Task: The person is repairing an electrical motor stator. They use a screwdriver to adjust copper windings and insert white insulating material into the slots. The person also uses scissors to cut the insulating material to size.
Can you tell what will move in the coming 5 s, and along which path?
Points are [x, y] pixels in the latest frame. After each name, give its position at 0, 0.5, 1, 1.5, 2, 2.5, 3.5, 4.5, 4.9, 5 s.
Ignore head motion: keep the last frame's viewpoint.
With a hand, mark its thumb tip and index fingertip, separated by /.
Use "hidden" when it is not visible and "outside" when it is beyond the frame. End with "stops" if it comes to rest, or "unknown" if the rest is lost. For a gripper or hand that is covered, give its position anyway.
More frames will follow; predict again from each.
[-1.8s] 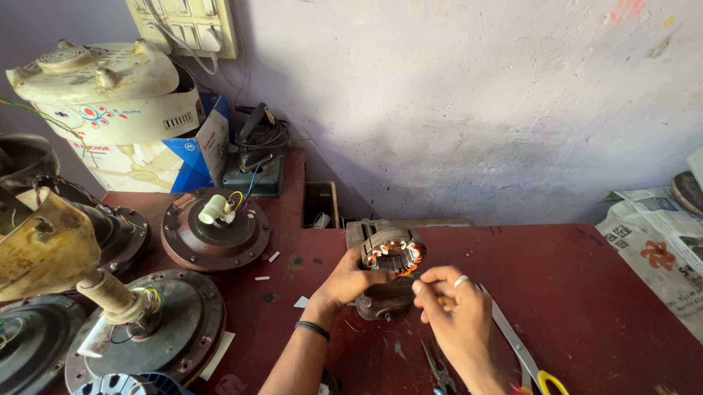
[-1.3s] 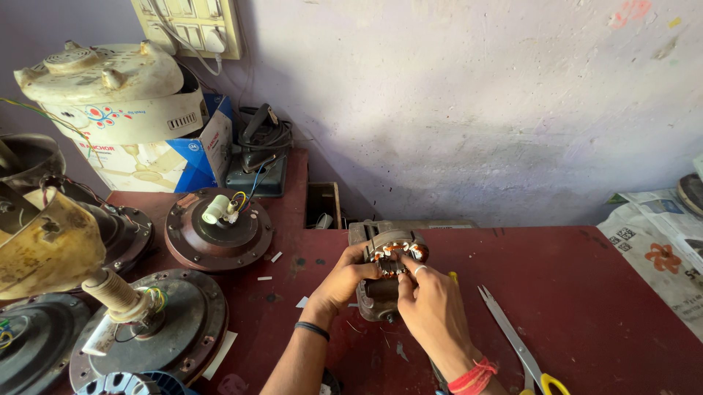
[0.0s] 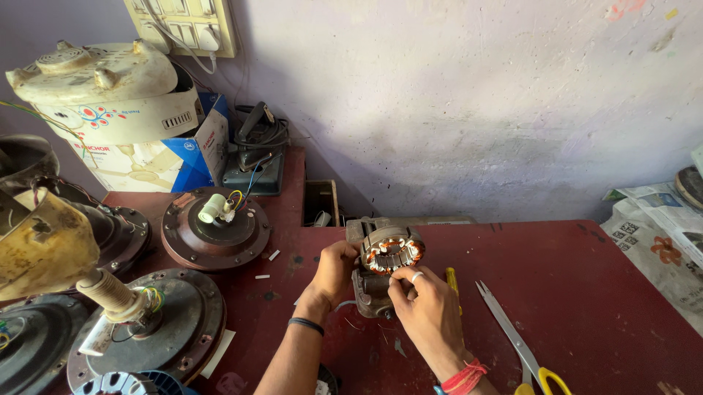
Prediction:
strand of copper wire: hidden hidden hidden hidden hidden [410, 296] [420, 306] [398, 277] [399, 294] [391, 312]
left hand: [354, 247]/[378, 250] [386, 280]/[388, 253] [390, 281]/[388, 244] stops
right hand: [392, 284]/[395, 280] [390, 284]/[391, 274] [400, 279]/[401, 271] [401, 280]/[403, 270] [406, 284]/[408, 276] [416, 326]/[418, 313] outside/[423, 378] [403, 284]/[406, 278] [401, 326]/[398, 320] [393, 349]/[389, 343]

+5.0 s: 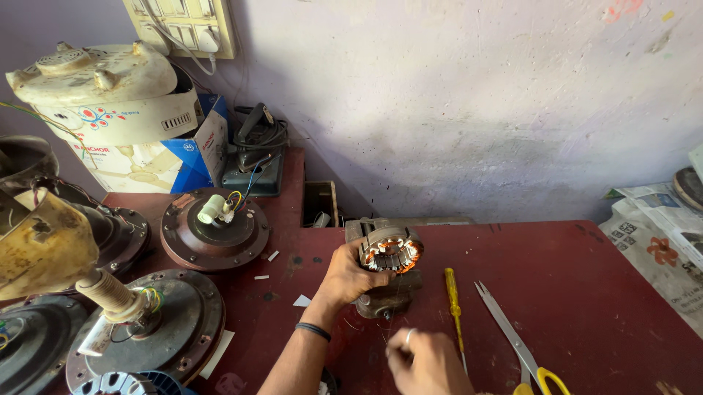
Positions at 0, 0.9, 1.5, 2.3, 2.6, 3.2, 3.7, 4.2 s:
strand of copper wire: [390, 313] hidden hidden hidden hidden hidden [402, 279] [385, 280]
left hand: [393, 278]/[391, 251] [377, 268]/[387, 240] [373, 269]/[390, 249] [368, 251]/[382, 251] [356, 234]/[380, 239] [363, 266]/[378, 256] [390, 279]/[391, 253] [373, 276]/[383, 258]
right hand: [393, 351]/[388, 344] [405, 265]/[412, 273] [382, 280]/[389, 273] [396, 277]/[400, 272] [393, 278]/[398, 277] [400, 281]/[403, 274] [404, 285]/[406, 285] [388, 286]/[391, 277]

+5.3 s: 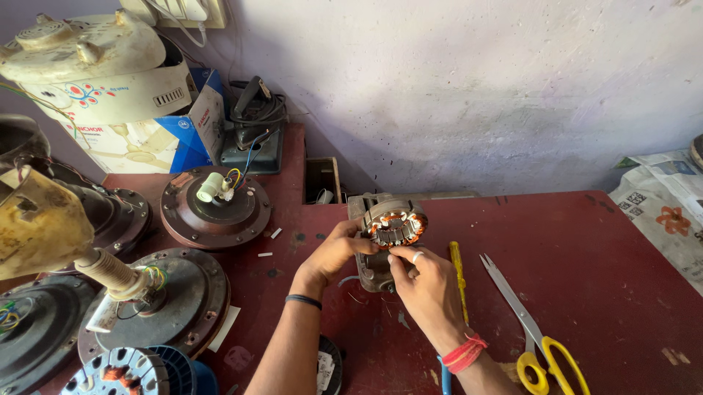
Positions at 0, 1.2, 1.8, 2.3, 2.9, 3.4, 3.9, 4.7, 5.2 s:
motor stator with copper windings: [395, 224] [392, 225] [392, 223] [393, 221] [396, 219] [404, 218] [412, 209] [396, 210] [403, 218]
strand of copper wire: [387, 251] [417, 265] [421, 273] [440, 291] [421, 301] hidden hidden hidden hidden
left hand: [373, 248]/[383, 229] [391, 252]/[395, 224] [398, 255]/[395, 225] [398, 251]/[394, 221] [400, 251]/[400, 229] [397, 253]/[400, 224] [392, 251]/[396, 220] [394, 249]/[395, 216] [341, 246]/[342, 200]
right hand: [392, 259]/[393, 249] [430, 288]/[430, 277] [436, 308]/[439, 299] [488, 369]/[469, 363] [444, 393]/[425, 380] [483, 347]/[481, 329] [415, 242]/[419, 195] [416, 247]/[421, 211] [492, 314]/[493, 305]

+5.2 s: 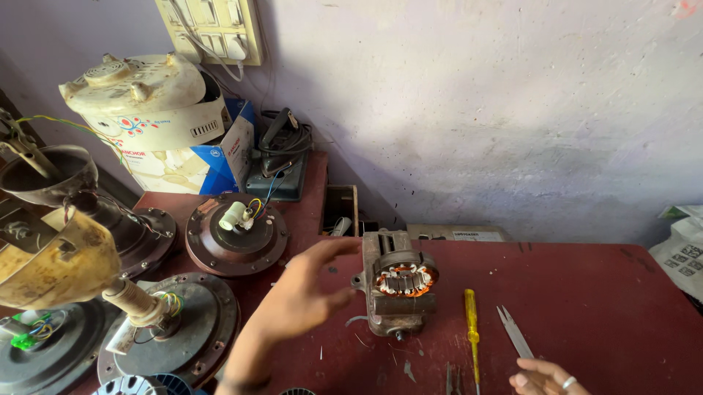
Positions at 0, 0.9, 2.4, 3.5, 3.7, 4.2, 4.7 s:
yellow-handled scissors: [518, 342] [518, 342] [546, 386] outside outside outside outside
white insulating sheet: hidden hidden [353, 292] [332, 285] [342, 292] [370, 315] [373, 317]
left hand: [349, 298]/[354, 250] [267, 352]/[260, 332] [335, 288]/[338, 269] [319, 296]/[324, 300] [326, 307]/[333, 305] [354, 325]/[357, 324] [356, 329]/[360, 325]
right hand: [516, 374]/[517, 362] [470, 372]/[476, 367] outside outside outside outside outside

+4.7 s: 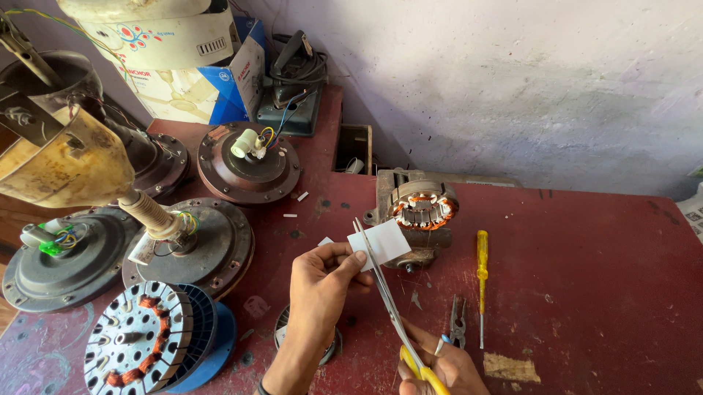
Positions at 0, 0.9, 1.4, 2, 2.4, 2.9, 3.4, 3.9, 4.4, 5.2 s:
yellow-handled scissors: [397, 320] [396, 323] [396, 326] [395, 318] [395, 312] [376, 294] [371, 277] stops
white insulating sheet: [379, 244] [376, 247] [377, 248] [379, 255] [372, 231] [364, 223] [356, 219] [356, 219] [355, 222] [354, 225]
left hand: [362, 253]/[366, 251] [362, 255]/[364, 254] [362, 258]/[364, 257] [359, 252]/[361, 255] [348, 228]/[354, 232] [340, 221]/[346, 226] [335, 217]/[341, 222] [339, 216]/[342, 222] [338, 220]/[339, 221] [338, 222]/[338, 227]
right hand: [409, 378]/[400, 323] [419, 367]/[398, 330] [424, 365]/[398, 330] unknown

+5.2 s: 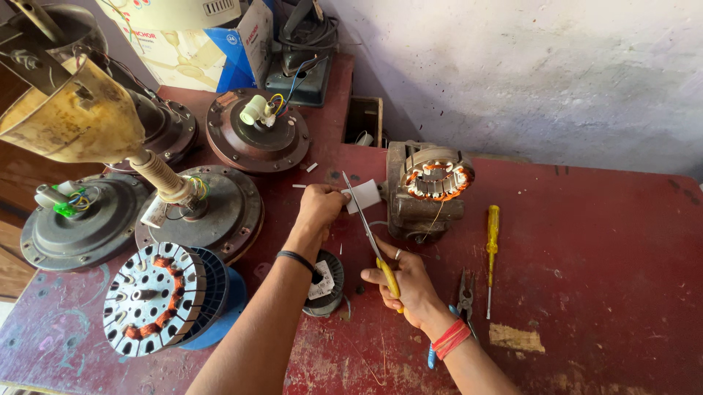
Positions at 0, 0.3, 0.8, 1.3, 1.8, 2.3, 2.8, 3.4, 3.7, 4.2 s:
yellow-handled scissors: [375, 246] [373, 237] [364, 236] [361, 233] [359, 229] [359, 232] [365, 233] stops
narrow white insulating strip: hidden [342, 188] [332, 173] [341, 175] [338, 171] [337, 171] [335, 173] stops
left hand: [347, 194]/[346, 199] [338, 183]/[340, 183] [330, 175]/[327, 176] [334, 178]/[337, 177] [332, 174]/[341, 170] [329, 172]/[339, 170] [331, 173]/[339, 171] [332, 179]/[340, 176] [330, 178]/[339, 175] [328, 175]/[341, 174]
right hand: [363, 277]/[368, 238] [360, 269]/[373, 231] [351, 268]/[360, 228] [350, 267]/[357, 225] [349, 267]/[356, 223] [349, 271]/[357, 226] [358, 275]/[363, 231] [362, 277]/[364, 237] stops

